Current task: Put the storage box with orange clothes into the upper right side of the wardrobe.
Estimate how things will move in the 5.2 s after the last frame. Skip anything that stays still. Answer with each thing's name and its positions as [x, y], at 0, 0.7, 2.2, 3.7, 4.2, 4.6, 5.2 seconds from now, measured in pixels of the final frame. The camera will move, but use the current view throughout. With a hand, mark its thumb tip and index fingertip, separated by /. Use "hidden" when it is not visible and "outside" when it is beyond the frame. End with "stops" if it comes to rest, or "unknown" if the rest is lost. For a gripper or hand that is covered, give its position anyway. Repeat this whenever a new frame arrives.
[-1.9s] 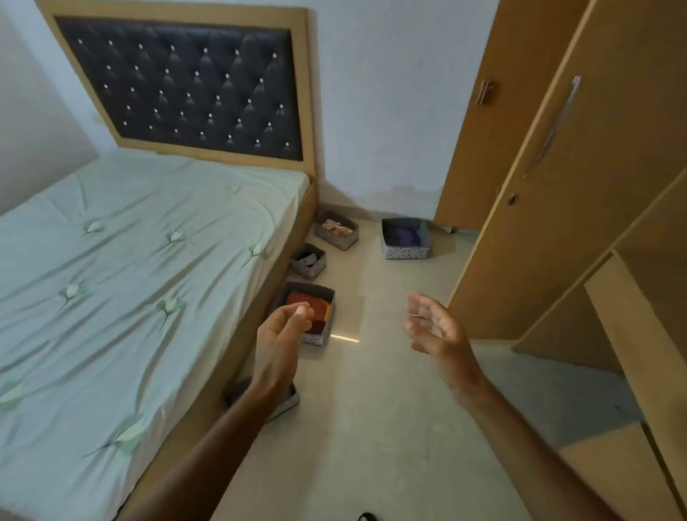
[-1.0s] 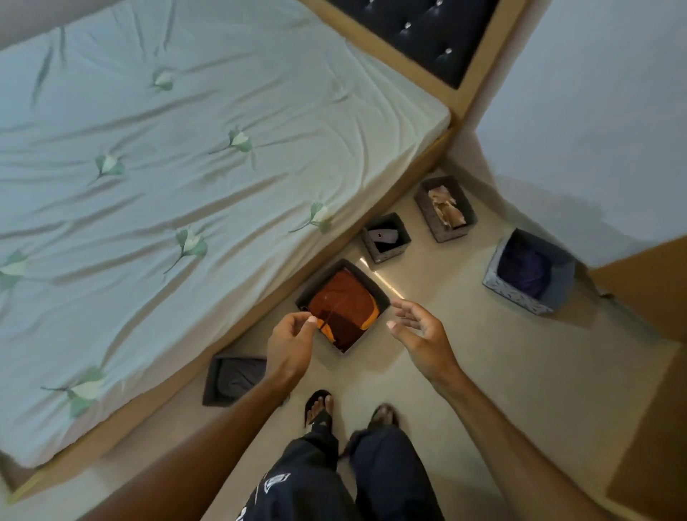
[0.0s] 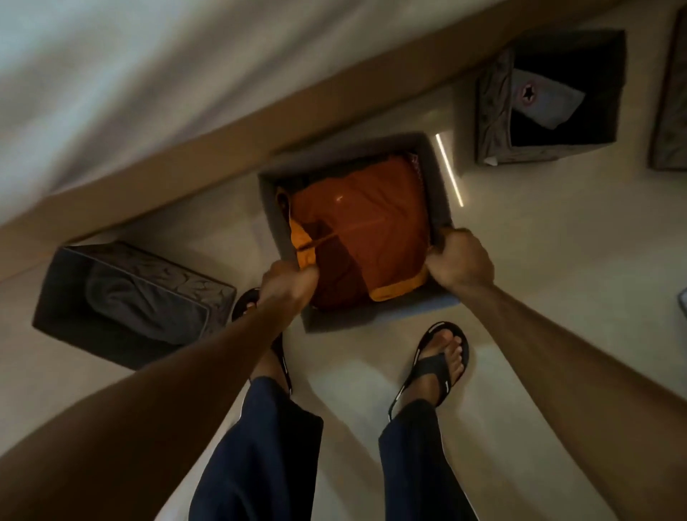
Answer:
storage box with orange clothes: [357, 231] [360, 256] hidden hidden hidden hidden hidden
left hand: [312, 266]/[306, 273] [312, 271]/[285, 246] unknown
right hand: [435, 249]/[438, 239] [416, 327]/[415, 336] unknown

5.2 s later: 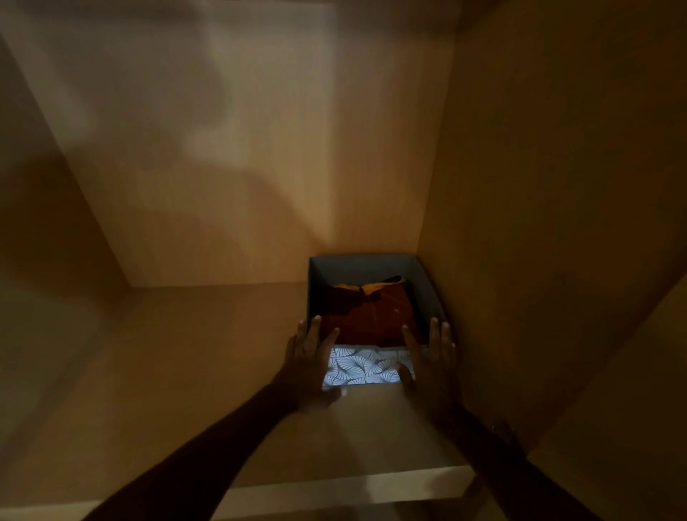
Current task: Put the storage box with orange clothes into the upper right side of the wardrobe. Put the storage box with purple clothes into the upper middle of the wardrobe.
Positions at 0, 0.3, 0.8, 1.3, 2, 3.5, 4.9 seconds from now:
storage box with orange clothes: [370, 319] [376, 307] stops
left hand: [350, 389]/[334, 329] [359, 372]/[339, 313] [361, 361]/[339, 306] [241, 434]/[241, 423] unknown
right hand: [398, 358]/[407, 331] [395, 340]/[406, 311] [395, 336]/[406, 304] [293, 413]/[290, 397] outside outside outside

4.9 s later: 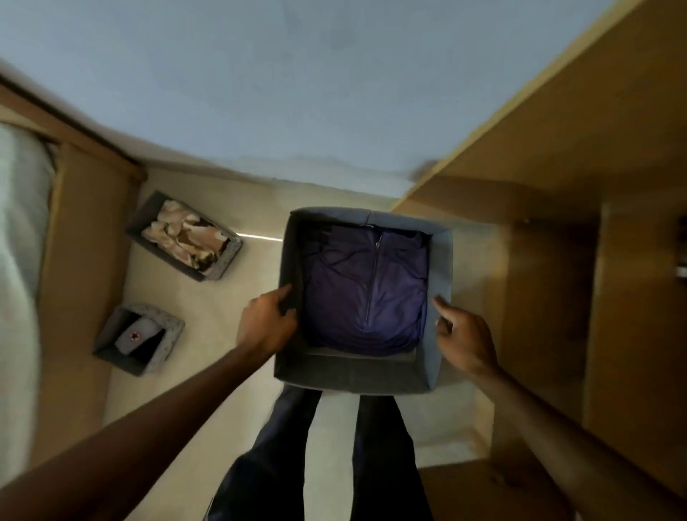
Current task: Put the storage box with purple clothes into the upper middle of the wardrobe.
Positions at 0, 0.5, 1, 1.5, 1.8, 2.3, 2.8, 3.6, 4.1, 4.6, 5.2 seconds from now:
storage box with purple clothes: [365, 299] [559, 392] outside outside outside outside outside outside outside outside outside
left hand: [292, 310]/[288, 281] [440, 367]/[473, 313] outside outside outside outside outside outside outside outside outside
right hand: [442, 318]/[438, 294] outside outside outside outside outside outside outside outside outside outside

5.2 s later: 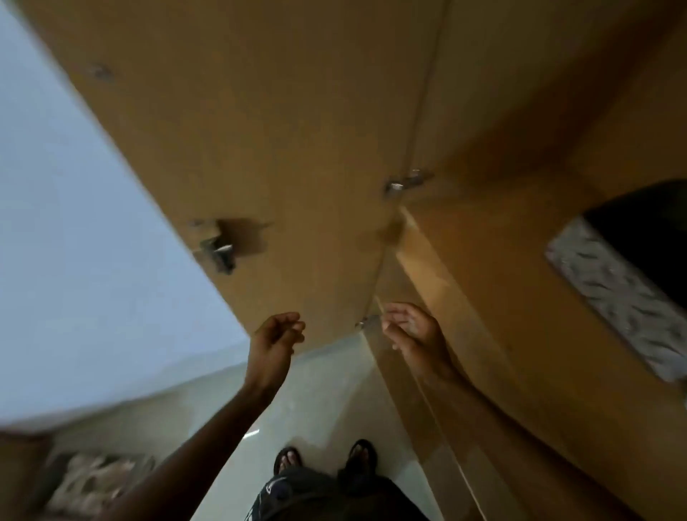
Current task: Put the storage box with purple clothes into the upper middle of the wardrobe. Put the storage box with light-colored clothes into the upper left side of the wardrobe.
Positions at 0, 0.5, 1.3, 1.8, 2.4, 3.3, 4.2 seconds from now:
storage box with light-colored clothes: [94, 483] [94, 483] [94, 483] [94, 483] [85, 496] outside [352, 310]
left hand: [298, 329]/[302, 320] outside outside outside outside outside [290, 313]/[310, 284]
right hand: [384, 324]/[383, 310] [99, 453]/[102, 442] outside [78, 478]/[80, 477] [97, 475]/[99, 472] outside/[75, 510] [408, 343]/[414, 311]

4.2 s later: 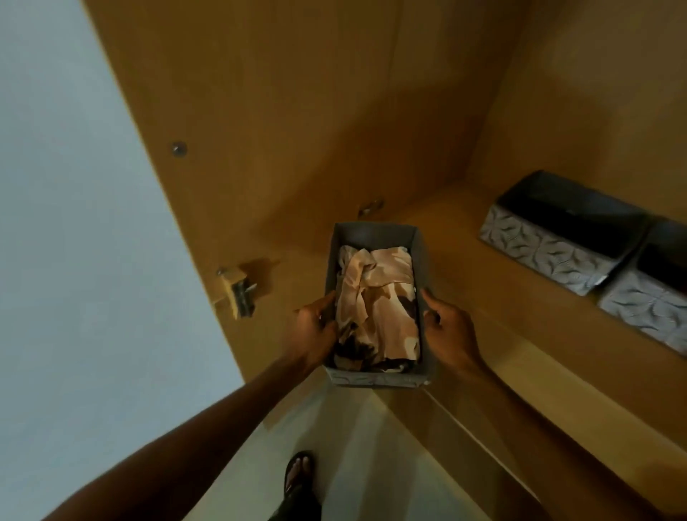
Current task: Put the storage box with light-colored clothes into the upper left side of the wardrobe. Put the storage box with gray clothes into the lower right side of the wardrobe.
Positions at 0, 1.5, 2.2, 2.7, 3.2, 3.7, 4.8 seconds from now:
storage box with light-colored clothes: [377, 304] [454, 200] [470, 193] [473, 190] [467, 188] stops
left hand: [343, 311]/[349, 285] [436, 232]/[423, 202] [451, 224]/[447, 191] [457, 204]/[459, 166] [425, 207]/[414, 202] [336, 306]/[334, 294] unknown
right hand: [430, 311]/[424, 288] [469, 237]/[466, 200] [476, 219]/[488, 186] [470, 216]/[487, 186] [453, 206]/[462, 194] [375, 283]/[366, 270] outside

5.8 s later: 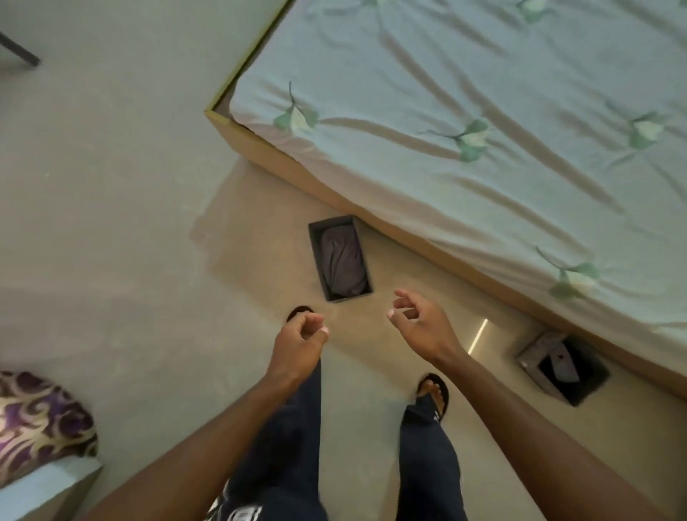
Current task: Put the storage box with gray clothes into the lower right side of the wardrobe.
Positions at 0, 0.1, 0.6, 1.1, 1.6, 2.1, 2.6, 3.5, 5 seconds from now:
storage box with gray clothes: [340, 258] [340, 258] [339, 257] [369, 314] [559, 514] outside outside hidden hidden
left hand: [326, 329]/[325, 321] [319, 309]/[319, 303] [329, 281]/[326, 272] [351, 333]/[353, 321] outside/[544, 489] outside outside unknown
right hand: [390, 310]/[395, 287] [375, 294]/[381, 279] [354, 279]/[359, 267] [396, 346]/[396, 335] outside outside outside unknown

